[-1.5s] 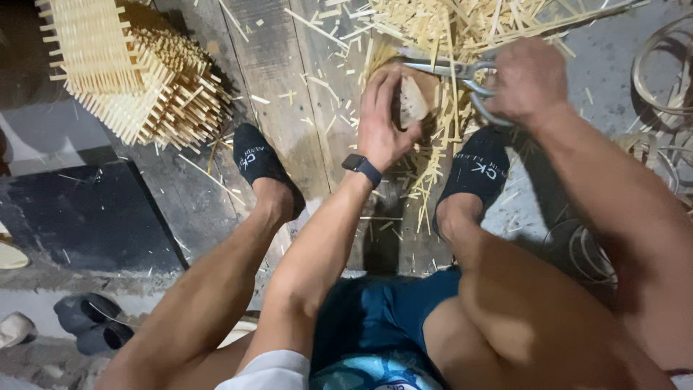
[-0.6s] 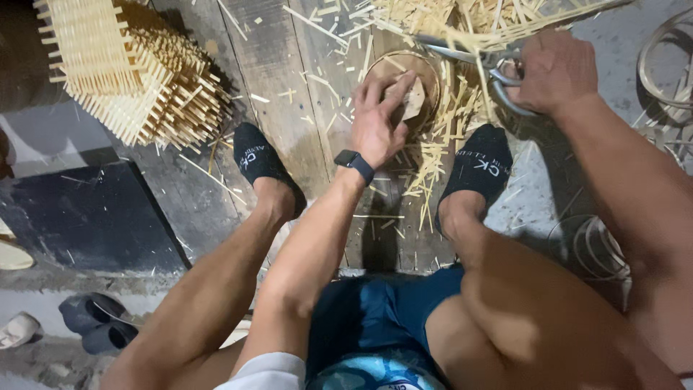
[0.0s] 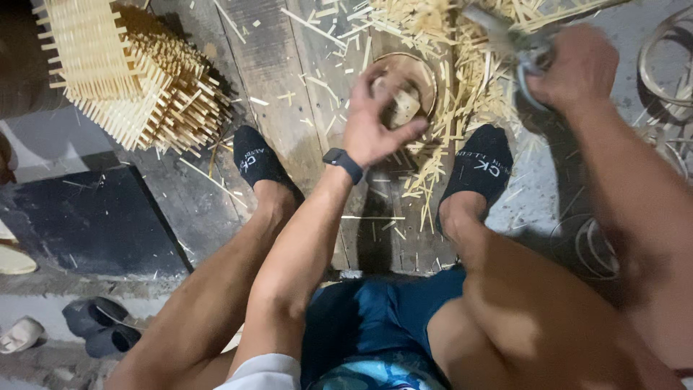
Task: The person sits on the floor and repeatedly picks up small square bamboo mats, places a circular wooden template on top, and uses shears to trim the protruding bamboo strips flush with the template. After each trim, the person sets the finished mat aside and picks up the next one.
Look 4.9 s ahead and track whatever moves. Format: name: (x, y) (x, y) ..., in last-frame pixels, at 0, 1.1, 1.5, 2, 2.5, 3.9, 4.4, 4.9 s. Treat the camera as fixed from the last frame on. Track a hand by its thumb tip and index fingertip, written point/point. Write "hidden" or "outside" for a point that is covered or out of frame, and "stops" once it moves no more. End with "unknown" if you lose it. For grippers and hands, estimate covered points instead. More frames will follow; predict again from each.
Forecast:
large metal shears: (518, 46) (575, 16) stops
round wooden template with block handle: (401, 95) (401, 120) (401, 112) (430, 115) (432, 101) hidden hidden hidden
round rimmed woven bamboo tray: (398, 92) (402, 121) (399, 114) (386, 99) (392, 49) hidden hidden hidden
square woven bamboo mat: (89, 48) (89, 48) (89, 48) (89, 48) (89, 48) (372, 92) (387, 98) (393, 111)
left hand: (410, 120)/(398, 82) (374, 129)/(380, 122) (377, 118)/(376, 107) (354, 65)/(360, 77) (375, 59)/(372, 58) (371, 161)/(381, 150) (354, 105)/(348, 100) (342, 116)/(323, 106)
right hand: (531, 73)/(547, 59) (435, 122)/(437, 120) (440, 111)/(442, 119) (454, 109)/(444, 91) (470, 96)/(447, 83) (442, 78)/(437, 73) (426, 109)/(427, 95) (557, 88)/(575, 70)

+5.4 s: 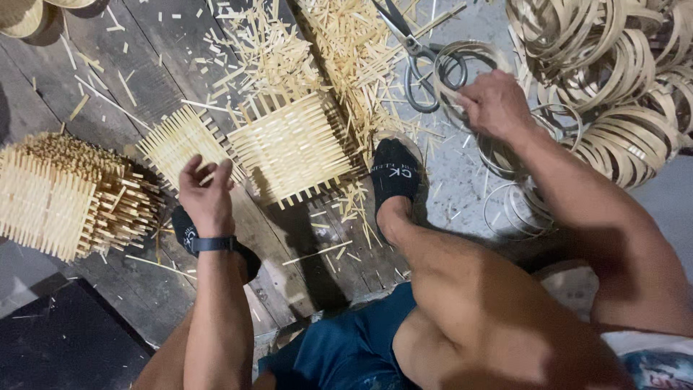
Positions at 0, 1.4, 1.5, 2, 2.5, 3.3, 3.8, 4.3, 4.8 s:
thin bamboo hoop: (472, 82) (374, 112) (354, 83) (295, 177) (244, 115) (293, 126) (298, 131) stops
left hand: (228, 164)/(202, 157) (326, 105)/(336, 83) (335, 114)/(339, 88) (153, 57)/(255, 85) (195, 102)/(212, 81) (246, 131)/(245, 127) (266, 141)/(257, 140) (271, 142)/(262, 141) (273, 125)/(259, 116)
right hand: (460, 101)/(464, 103) (408, 134)/(416, 83) (365, 134)/(375, 92) (256, 142)/(236, 127) (232, 77)/(227, 73) (321, 105)/(324, 97) (321, 112)/(325, 103) (324, 108)/(329, 102) (320, 126)/(328, 132)

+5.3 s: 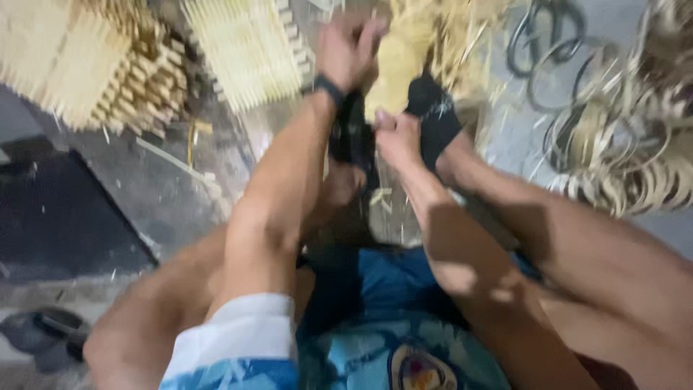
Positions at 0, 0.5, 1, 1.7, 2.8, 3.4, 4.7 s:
large metal shears: (545, 9) (545, 9) (545, 9) outside (460, 30) (457, 23) (454, 24)
round wooden template with block handle: hidden hidden hidden (368, 61) (385, 51) (389, 55) (379, 54)
square woven bamboo mat: (395, 67) (389, 67) (404, 67) (380, 59) (389, 49) (387, 51) (380, 51)
thin bamboo hoop: (392, 71) (384, 74) (389, 53) (368, 60) (382, 51) stops
left hand: (385, 13)/(379, 18) (386, 7)/(373, 28) (379, 73)/(379, 51) (392, 73)/(375, 37) (398, 83)/(397, 39) (391, 84)/(390, 29) (384, 74)/(358, 21)
right hand: (377, 105)/(378, 121) (405, 38)/(412, 56) (620, 15)/(629, 6) (525, 44)/(556, 13) (474, 51)/(498, 38) (470, 40)/(497, 18) (470, 47)/(487, 33)

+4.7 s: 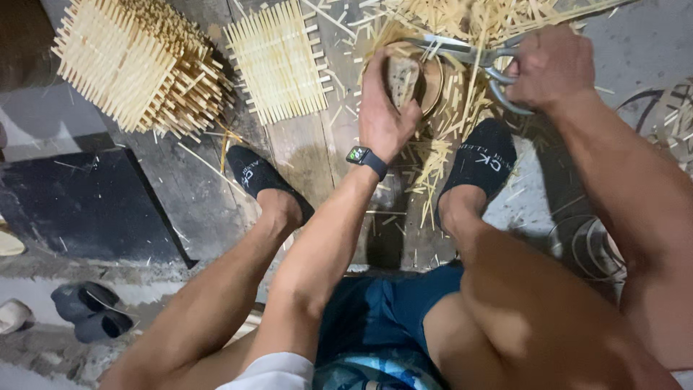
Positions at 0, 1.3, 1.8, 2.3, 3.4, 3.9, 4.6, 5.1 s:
large metal shears: (483, 56) (488, 52) (570, 21) outside stops
round wooden template with block handle: (406, 82) (408, 77) (408, 85) (432, 108) (443, 95) (474, 78) (410, 103) (396, 90)
square woven bamboo mat: (404, 80) (406, 77) (407, 83) (431, 105) (433, 80) outside outside outside
square woven bamboo mat: (277, 62) (277, 62) (277, 62) (277, 62) (277, 62) (277, 62) (277, 62) (291, 48)
thin bamboo hoop: (405, 80) (406, 77) (407, 83) (431, 105) (433, 80) outside outside outside
left hand: (409, 101)/(385, 51) (420, 118)/(438, 85) (388, 71)/(384, 55) (420, 73)/(420, 62) (419, 85)/(415, 74) outside (378, 78)/(382, 74) (273, 72)/(254, 77)
right hand: (506, 77)/(526, 64) (508, 71)/(531, 46) (560, 58)/(594, 39) (454, 84)/(456, 81) (431, 109)/(447, 92) (499, 87)/(472, 65) (447, 84)/(437, 80) (446, 83)/(443, 73)

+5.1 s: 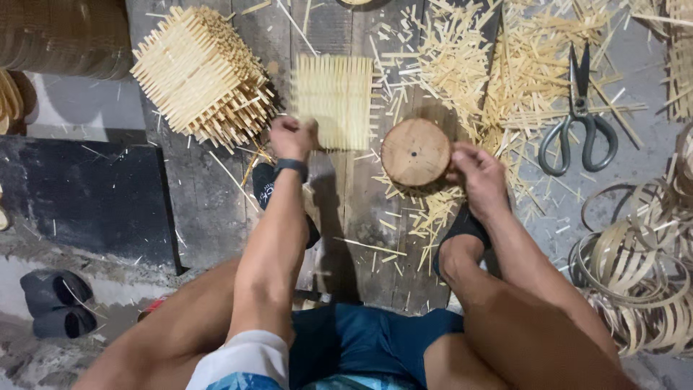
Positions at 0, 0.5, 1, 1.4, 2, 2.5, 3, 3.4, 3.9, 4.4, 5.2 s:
square woven bamboo mat: (334, 103) (420, 156) (413, 161) (405, 162) (422, 160) stops
thin bamboo hoop: hidden hidden hidden hidden (548, 172) (497, 171) (460, 248) (425, 149) stops
left hand: (311, 117)/(293, 118) (396, 134)/(382, 116) (377, 164)/(368, 163) (366, 160)/(343, 139) (473, 161)/(483, 145) (422, 121)/(438, 108) (412, 108)/(426, 179) (370, 97)/(384, 115) (376, 108)/(383, 117) (386, 147)/(381, 139) (391, 147)/(386, 138)
right hand: (458, 156)/(456, 147) (449, 153)/(453, 145) (442, 165)/(449, 163) outside (609, 196)/(617, 191) (488, 249)/(487, 237) (436, 176)/(452, 194) (504, 118)/(466, 133) (468, 141)/(470, 132) (459, 145)/(464, 137) (460, 141)/(466, 134)

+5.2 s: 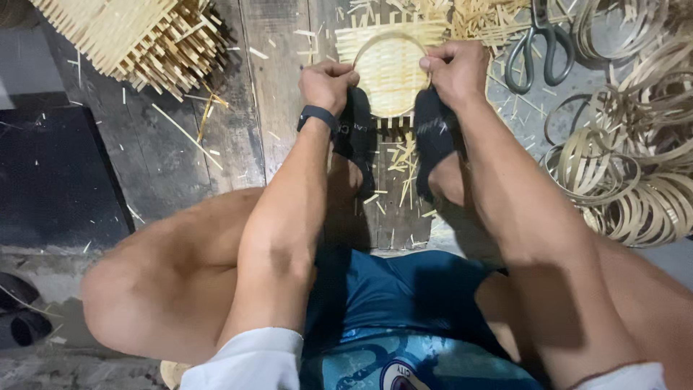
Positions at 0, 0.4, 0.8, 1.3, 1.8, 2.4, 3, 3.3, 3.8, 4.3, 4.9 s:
large metal shears: (539, 22) (539, 22) (539, 22) (539, 22) (539, 22) (533, 33) (461, 81) (461, 70) (451, 65) (452, 60) (463, 70)
round wooden template with block handle: hidden hidden hidden hidden hidden (384, 73) (395, 72) (400, 74) (402, 75) (390, 72) (401, 74)
square woven bamboo mat: (390, 67) (402, 71) (403, 80) (401, 77) (406, 72) (394, 61) (406, 57) (411, 59) (413, 59) (398, 55) (409, 59)
thin bamboo hoop: (390, 74) (396, 82) (399, 88) (396, 90) (397, 66) (382, 70) (394, 69) (398, 72) (401, 72) (387, 69) (398, 73)
left hand: (355, 75)/(349, 66) (391, 46)/(389, 31) (400, 43)/(399, 39) (411, 34)/(398, 44) (395, 54)/(396, 25) (404, 91)/(379, 56) (409, 98)/(385, 48) (411, 97)/(390, 51) (398, 101)/(401, 49) (395, 85)/(377, 48) (398, 100)/(405, 60)
right hand: (425, 60)/(431, 52) (400, 101)/(402, 121) (380, 122)/(378, 130) (420, 71)/(425, 78) (604, 43)/(620, 35) (512, 79)/(536, 57) (468, 108)/(491, 84) (468, 95)/(489, 75) (472, 85)/(489, 73) (464, 94)/(492, 66) (471, 93)/(494, 77)

